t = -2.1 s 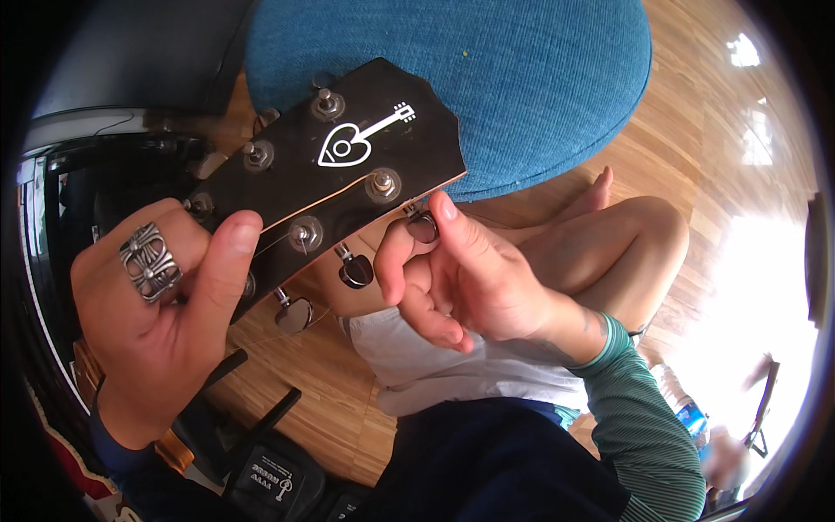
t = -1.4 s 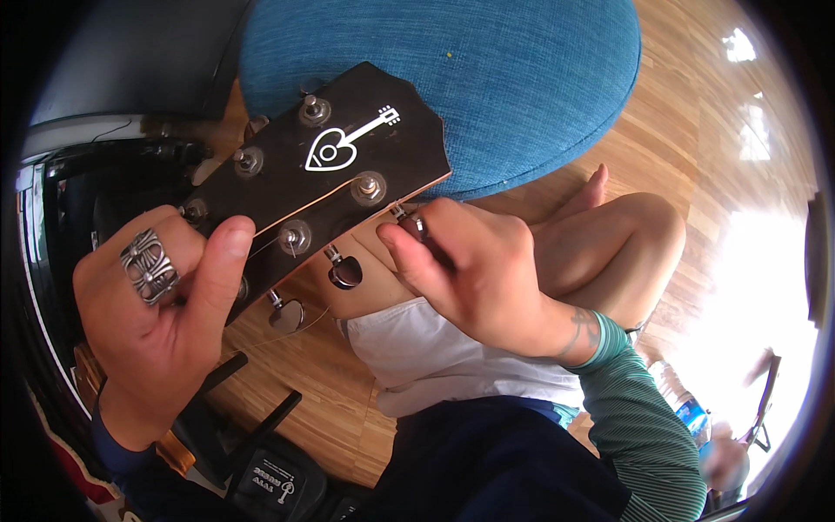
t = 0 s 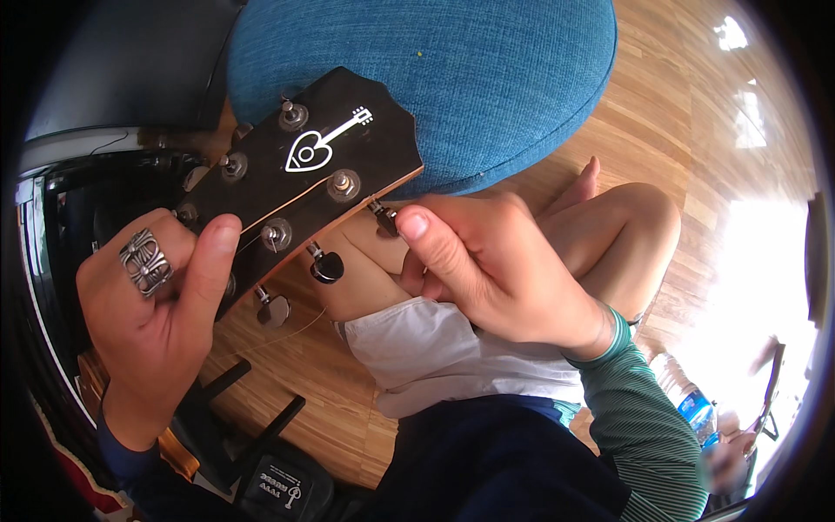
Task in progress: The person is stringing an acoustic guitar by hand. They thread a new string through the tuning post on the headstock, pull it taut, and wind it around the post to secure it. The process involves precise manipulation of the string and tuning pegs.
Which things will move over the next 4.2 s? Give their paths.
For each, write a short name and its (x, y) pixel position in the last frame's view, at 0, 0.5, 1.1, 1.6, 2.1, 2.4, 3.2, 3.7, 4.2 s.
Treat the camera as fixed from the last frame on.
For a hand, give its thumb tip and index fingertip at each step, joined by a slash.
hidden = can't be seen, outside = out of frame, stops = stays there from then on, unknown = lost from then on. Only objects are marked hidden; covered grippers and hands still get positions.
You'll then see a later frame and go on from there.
chrome tuning peg: (388, 221) (384, 216) (386, 220) (382, 218) (397, 212) (405, 207) stops
bronze guitar string: (277, 210) (278, 209) (279, 208) (278, 210) (280, 211) (293, 200) (304, 193) (231, 237) (237, 244)
left hand: (222, 223)/(190, 286) (223, 221)/(191, 286) (226, 221)/(193, 281) (228, 224)/(195, 284) (237, 222)/(204, 262) (256, 221)/(219, 251) (265, 221)/(221, 247) (161, 237)/(134, 198) (144, 270)/(144, 277)
right hand: (391, 243)/(399, 251) (386, 224)/(385, 249) (384, 233)/(407, 262) (387, 232)/(410, 251) (378, 221)/(392, 214) (382, 223)/(388, 254) (422, 180)/(395, 236) (391, 206)/(383, 249) (388, 216)/(381, 244)

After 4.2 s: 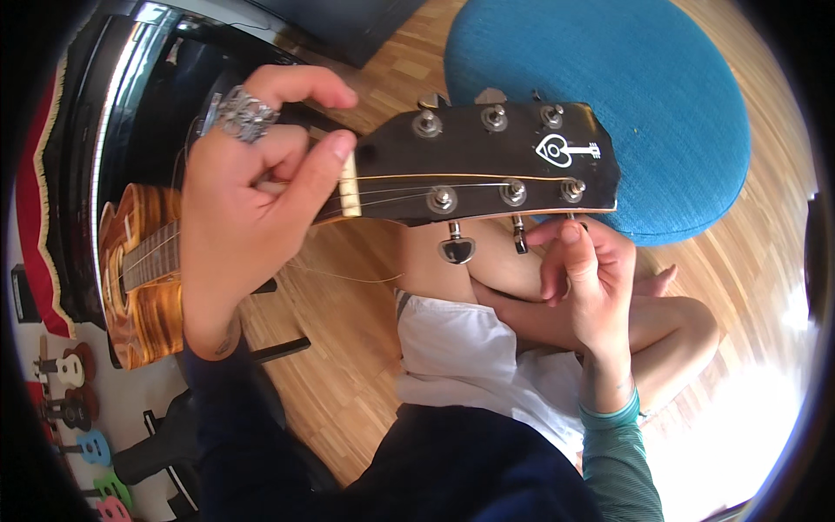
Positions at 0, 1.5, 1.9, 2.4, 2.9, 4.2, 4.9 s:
left hand: (335, 136)/(325, 142) (309, 155)/(322, 145) (293, 152)/(312, 135) (304, 160)/(341, 171) (325, 173)/(332, 152) (302, 160)/(323, 158) (297, 167)/(327, 127)
right hand: (564, 227)/(534, 244) (572, 223)/(559, 282) (588, 207)/(528, 277) (578, 235)/(538, 275) (582, 212)/(548, 274) (571, 212)/(546, 253) (565, 224)/(541, 262)

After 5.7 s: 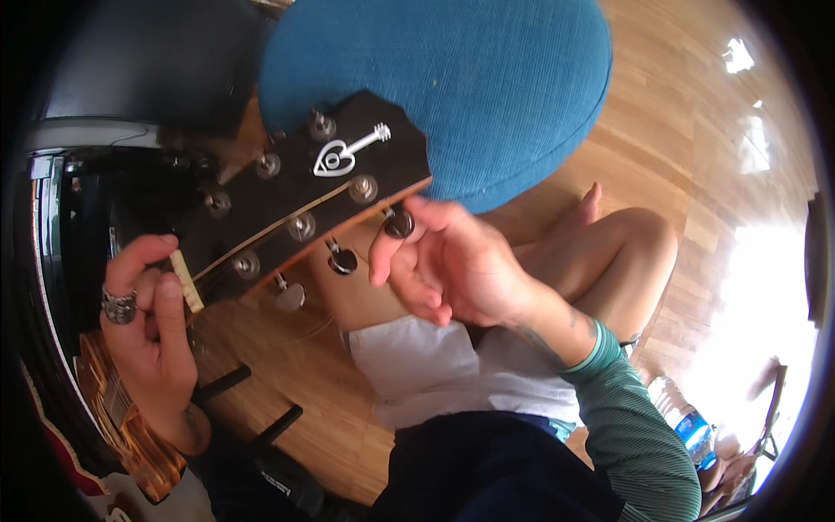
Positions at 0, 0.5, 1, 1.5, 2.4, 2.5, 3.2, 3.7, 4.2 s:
chrome tuning peg: (399, 223) (391, 222) (400, 202) (381, 211) (369, 220) (377, 214) (391, 217) (401, 211) (395, 206)
bronze guitar string: (270, 228) (264, 233) (271, 204) (257, 233) (243, 245) (251, 239) (256, 233) (258, 232) (252, 220)
left hand: (159, 286)/(161, 244) (162, 281)/(163, 242) (151, 273)/(143, 231) (173, 274)/(172, 285) (158, 324)/(176, 312) (167, 317)/(184, 305) (196, 313)/(165, 303) (194, 315)/(160, 292) (156, 288)/(144, 272)
right hand: (410, 189)/(382, 277) (385, 225)/(399, 254) (415, 182)/(368, 264) (394, 194)/(375, 249) (379, 207)/(354, 276) (382, 211)/(368, 267) (427, 178)/(398, 277) (375, 230)/(416, 254) (376, 228)/(404, 253)

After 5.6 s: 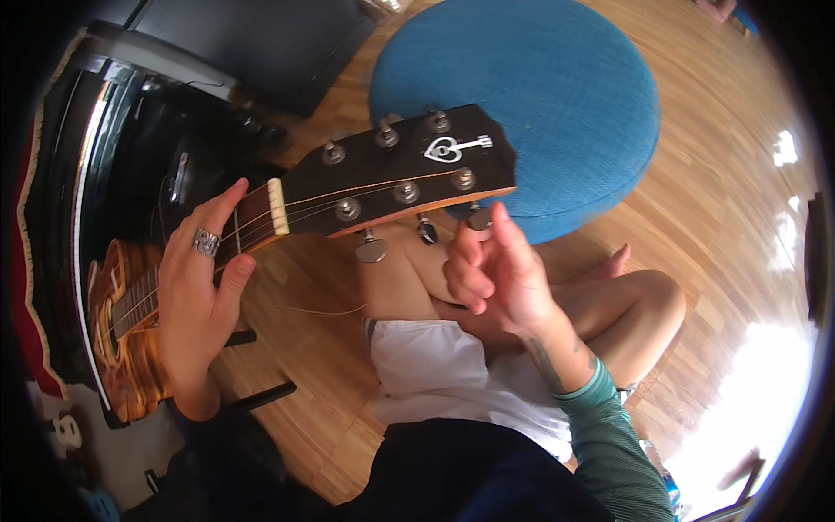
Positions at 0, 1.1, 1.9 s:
chrome tuning peg: (479, 218) (461, 227) (475, 231)
bronze guitar string: (365, 187) (367, 201) (377, 204)
left hand: (263, 256)/(241, 185) (265, 259)/(269, 224) (273, 256)/(280, 222)
right hand: (507, 198)/(475, 265) (486, 212)/(438, 265) (463, 231)/(490, 252)

